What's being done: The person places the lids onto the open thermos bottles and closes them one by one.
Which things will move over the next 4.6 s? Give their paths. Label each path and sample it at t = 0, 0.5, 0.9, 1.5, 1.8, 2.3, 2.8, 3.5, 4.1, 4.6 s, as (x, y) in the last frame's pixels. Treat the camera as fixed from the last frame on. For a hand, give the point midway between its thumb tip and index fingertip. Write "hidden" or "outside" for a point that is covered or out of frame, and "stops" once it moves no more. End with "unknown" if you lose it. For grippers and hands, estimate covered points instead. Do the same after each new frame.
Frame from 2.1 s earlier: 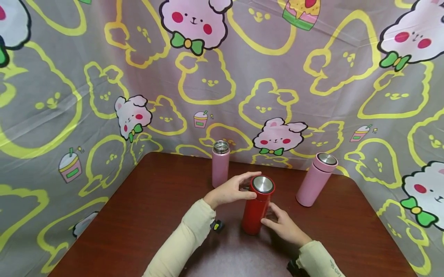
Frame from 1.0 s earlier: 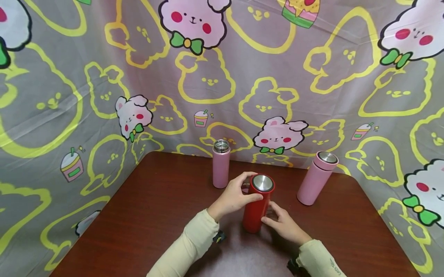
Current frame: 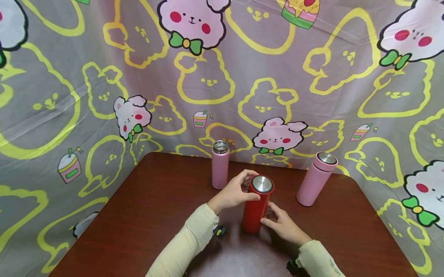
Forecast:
red thermos bottle: (255, 213) (254, 213) (254, 213) (254, 213) (254, 213) (263, 206) (274, 198) (281, 187) (284, 182) (286, 182)
red lid with steel top: (262, 185) (262, 186) (261, 185) (261, 185) (261, 185) (272, 180) (283, 170) (290, 161) (294, 157) (295, 157)
left hand: (260, 186) (261, 186) (260, 185) (260, 184) (259, 183) (249, 186) (241, 196) (227, 204) (224, 204) (224, 201)
right hand: (259, 212) (260, 212) (259, 211) (256, 210) (254, 210) (264, 205) (276, 198) (283, 186) (287, 181) (290, 183)

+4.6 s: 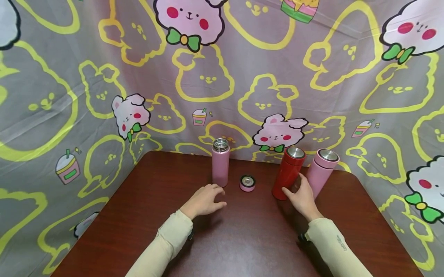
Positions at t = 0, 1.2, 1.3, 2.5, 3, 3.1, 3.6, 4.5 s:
pink thermos bottle: (221, 165) (221, 165) (220, 165) (221, 165) (221, 168) (221, 170) (225, 186) (241, 203)
pink lid with steel top: (247, 183) (247, 183) (247, 183) (246, 182) (248, 182) (250, 183) (256, 191) (270, 190)
left hand: (224, 199) (218, 159) (219, 157) (221, 155) (222, 159) (223, 161) (229, 176) (246, 194)
right hand: (291, 181) (256, 187) (255, 186) (246, 180) (247, 183) (248, 183) (254, 191) (268, 189)

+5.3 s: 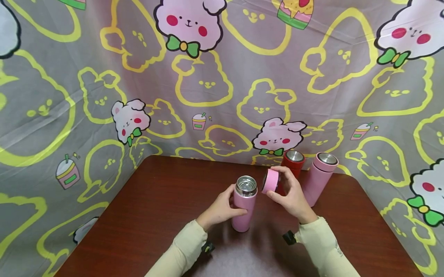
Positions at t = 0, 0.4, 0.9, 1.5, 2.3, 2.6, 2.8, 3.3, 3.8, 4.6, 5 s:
pink lid with steel top: (271, 182) (269, 180) (267, 178) (256, 179) (248, 179) (247, 181) stops
right hand: (269, 180) (271, 178) (270, 178) (257, 177) (249, 176) (249, 179) stops

